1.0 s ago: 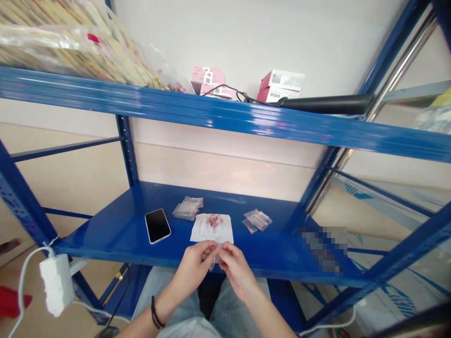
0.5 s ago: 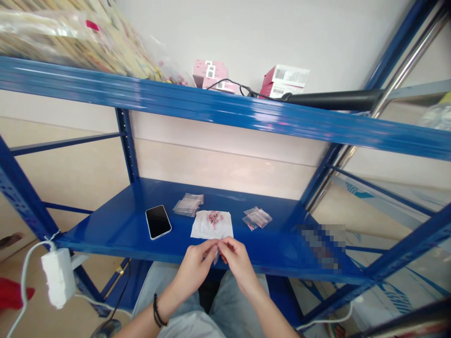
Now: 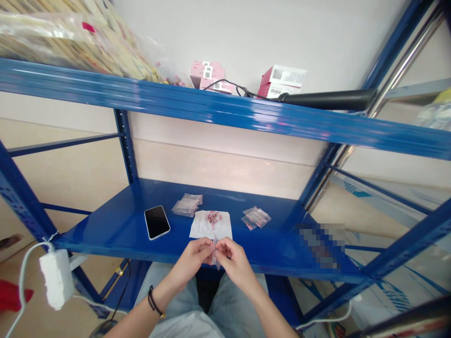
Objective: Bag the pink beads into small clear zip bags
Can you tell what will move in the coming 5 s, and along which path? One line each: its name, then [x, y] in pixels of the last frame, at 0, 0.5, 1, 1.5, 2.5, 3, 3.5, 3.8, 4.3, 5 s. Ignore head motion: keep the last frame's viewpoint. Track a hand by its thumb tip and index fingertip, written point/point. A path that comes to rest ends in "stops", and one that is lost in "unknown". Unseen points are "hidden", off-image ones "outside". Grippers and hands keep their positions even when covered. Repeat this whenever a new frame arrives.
small clear zip bag: [214, 251] [214, 257] [215, 254] [214, 254] [217, 246] [215, 249] [216, 254] [213, 254] [212, 250] [211, 234]
left hand: [217, 245]/[218, 252] [217, 246]/[217, 254] [218, 254]/[218, 261] [218, 250]/[216, 257] [216, 246]/[219, 246] [216, 246]/[218, 253] [215, 249]/[215, 260] [208, 252]/[207, 261] [210, 257]/[209, 265] [220, 229]/[227, 229]
right hand: [216, 252]/[216, 252] [216, 250]/[216, 252] [216, 247]/[218, 258] [216, 245]/[216, 256] [218, 244]/[217, 252] [214, 249]/[214, 258] [218, 249]/[220, 258] [220, 252]/[221, 256] [215, 263]/[217, 270] [219, 240]/[215, 236]

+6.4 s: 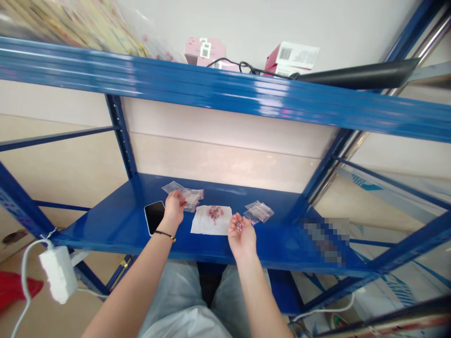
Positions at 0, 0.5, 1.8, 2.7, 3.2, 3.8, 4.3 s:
small clear zip bag: [178, 192] [191, 194] stops
small clear zip bag: hidden hidden [262, 210] [259, 210] [230, 224] [213, 247] [217, 240]
handful of pink beads: [238, 226] [218, 212] hidden hidden hidden hidden hidden
left hand: [182, 192]/[181, 193] [190, 192]/[188, 194] [196, 221]/[197, 225] [199, 231]/[198, 237] [222, 233]/[224, 231] [213, 241]/[219, 246] [213, 246]/[216, 255]
right hand: [239, 214]/[238, 215] [221, 195]/[221, 203] [213, 201]/[213, 204] [262, 213]/[262, 214] [233, 223]/[235, 223] [215, 240]/[212, 248] [218, 245]/[216, 254]

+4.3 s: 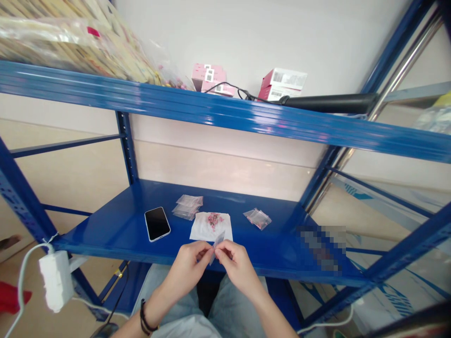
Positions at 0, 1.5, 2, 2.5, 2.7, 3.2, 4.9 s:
small clear zip bag: [216, 245] [207, 248] [199, 251] [196, 244] [175, 206] [184, 210] [189, 201]
small clear zip bag: hidden hidden hidden hidden [260, 219] [260, 219] [263, 238]
left hand: [212, 251]/[215, 261] [212, 242]/[222, 238] [221, 248]/[214, 241] [206, 240]/[205, 237] [184, 203]/[183, 206] [183, 206]/[173, 206] unknown
right hand: [216, 251]/[215, 260] [216, 254]/[211, 248] [224, 254]/[219, 251] [218, 252]/[212, 257] [237, 229]/[237, 239] [215, 208]/[215, 213] [274, 243]/[276, 238]

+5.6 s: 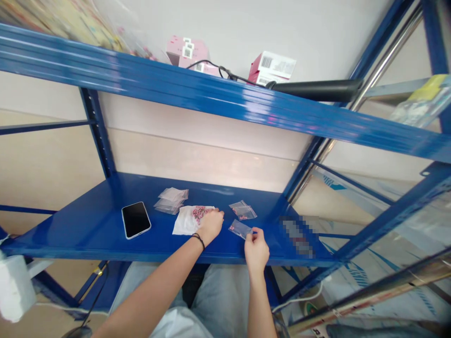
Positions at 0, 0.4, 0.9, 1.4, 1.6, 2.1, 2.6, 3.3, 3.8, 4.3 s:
small clear zip bag: [242, 230] [241, 230] [241, 230] [229, 221] [189, 247] [190, 258] [191, 237] [195, 254] [198, 261] [187, 246]
left hand: [221, 219]/[224, 220] [207, 209]/[210, 208] [195, 205]/[200, 202] [198, 231]/[199, 234] [191, 245]/[191, 256] [195, 258]/[189, 269] [198, 248]/[201, 257] [190, 255]/[188, 263] [194, 258]/[191, 267] [195, 254]/[205, 246]
right hand: [252, 235]/[253, 230] [251, 235]/[252, 230] [251, 235]/[253, 230] [230, 222]/[232, 218] [202, 245]/[198, 242] [185, 268]/[188, 262] [196, 250]/[195, 255] [206, 252]/[205, 260] [201, 263]/[199, 270] [197, 250]/[197, 236]

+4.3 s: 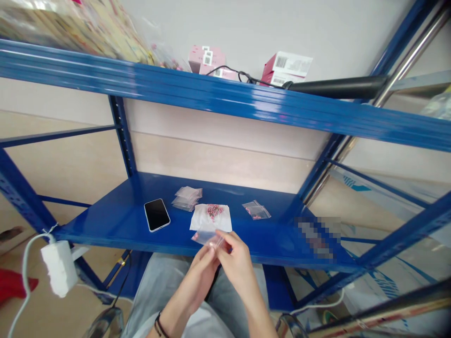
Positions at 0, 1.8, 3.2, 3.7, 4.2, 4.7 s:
small clear zip bag: [207, 238] [189, 182] [190, 193] stops
small clear zip bag: [257, 210] [257, 210] [255, 210] [245, 222] [212, 248] [216, 228]
left hand: [213, 247]/[222, 241] [191, 183]/[182, 177] [196, 188]/[193, 180] [216, 256]/[224, 252] [215, 254]/[219, 261] [218, 230]/[222, 231]
right hand: [215, 245]/[213, 232] [224, 186]/[224, 198] [265, 207]/[266, 210] [245, 225]/[246, 229] [218, 250]/[214, 259] [216, 228]/[216, 236]

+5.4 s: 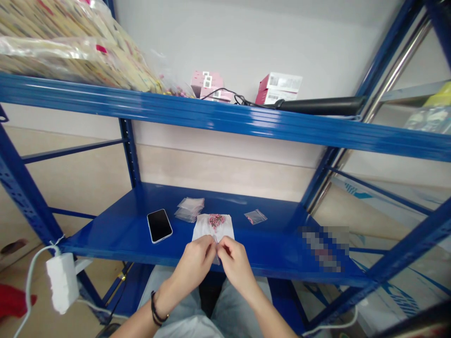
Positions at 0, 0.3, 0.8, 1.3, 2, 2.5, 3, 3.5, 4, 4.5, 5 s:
small clear zip bag: [216, 249] [214, 257] [212, 263] [213, 235] [215, 233] [199, 221] [191, 203] stops
handful of pink beads: hidden hidden hidden [202, 234] [219, 243] [229, 249] hidden hidden hidden hidden hidden
left hand: [214, 244]/[212, 257] [210, 249]/[208, 259] [211, 255]/[207, 268] [218, 243]/[228, 238] [228, 233]/[220, 225] [196, 215]/[195, 215] [191, 200]/[186, 190] [200, 212]/[202, 210] [199, 215]/[203, 209] [202, 207]/[207, 207] [208, 203]/[206, 201]
right hand: [219, 245]/[222, 257] [222, 251]/[221, 253] [215, 265]/[216, 269] [218, 243]/[217, 232] unknown

